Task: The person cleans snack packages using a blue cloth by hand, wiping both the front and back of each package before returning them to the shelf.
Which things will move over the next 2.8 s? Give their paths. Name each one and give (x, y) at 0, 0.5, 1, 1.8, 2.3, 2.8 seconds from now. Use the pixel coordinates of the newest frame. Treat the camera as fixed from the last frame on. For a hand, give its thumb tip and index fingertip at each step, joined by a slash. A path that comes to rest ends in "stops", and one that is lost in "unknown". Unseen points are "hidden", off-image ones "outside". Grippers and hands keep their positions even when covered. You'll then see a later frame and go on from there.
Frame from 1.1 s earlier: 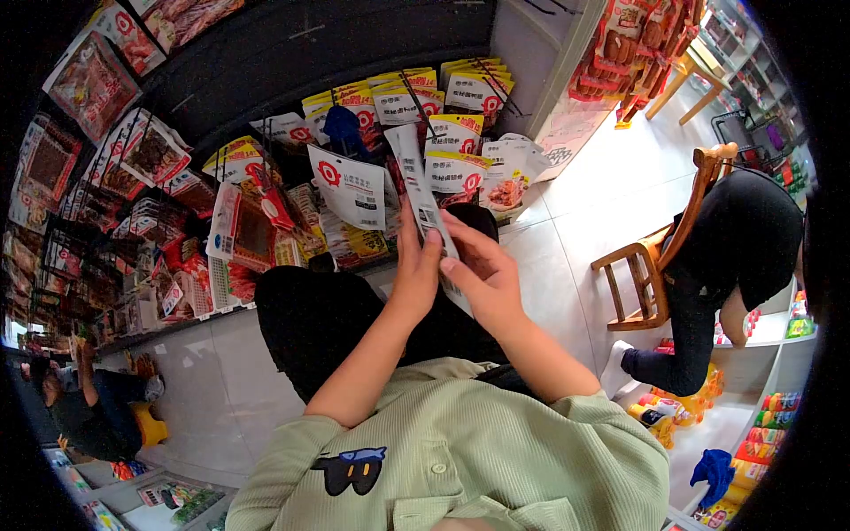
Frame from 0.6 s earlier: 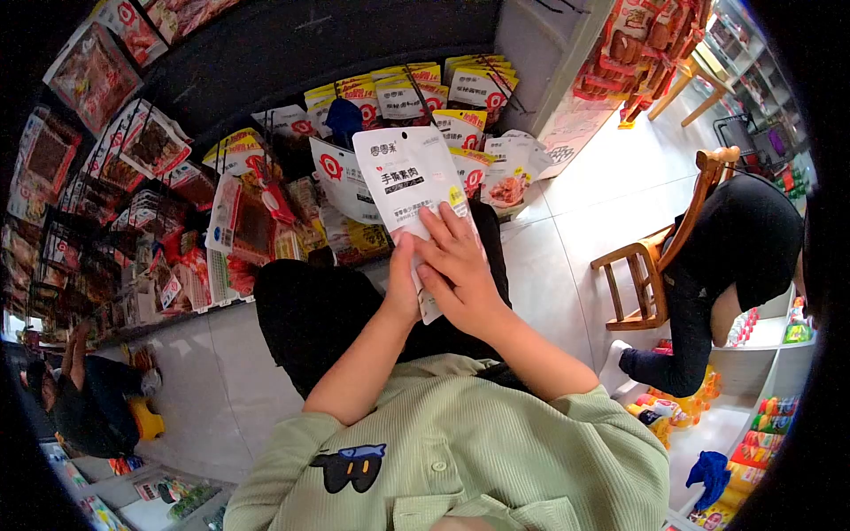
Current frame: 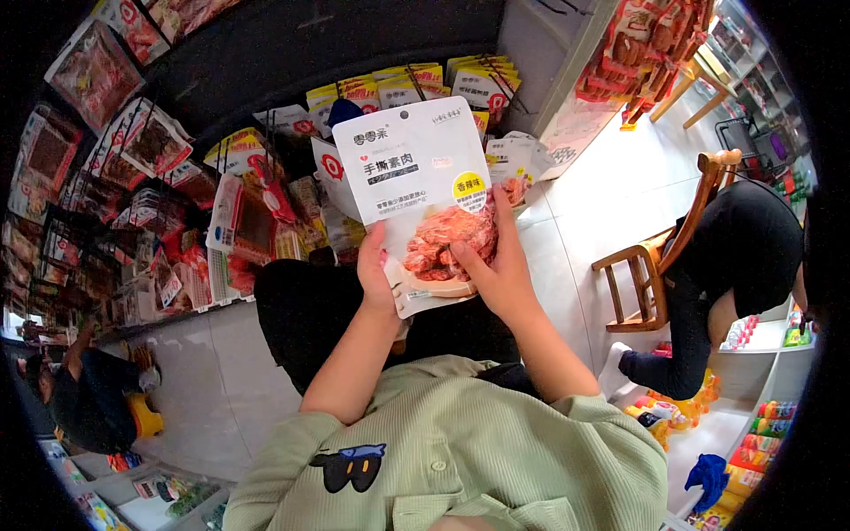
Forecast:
white shredded vegetarian meat snack packages: (422, 206) (481, 176) (541, 127) (555, 68) (546, 68) (527, 47)
left hand: (379, 219)/(411, 196) (453, 177)/(459, 177) (505, 161)/(504, 153) (525, 93)/(525, 89) (521, 96)/(523, 95) (507, 69)/(509, 66)
right hand: (459, 242)/(494, 192) (522, 209)/(517, 198) (577, 159)/(569, 154) (585, 100)/(577, 105) (579, 111)/(569, 117) (559, 79)/(553, 81)

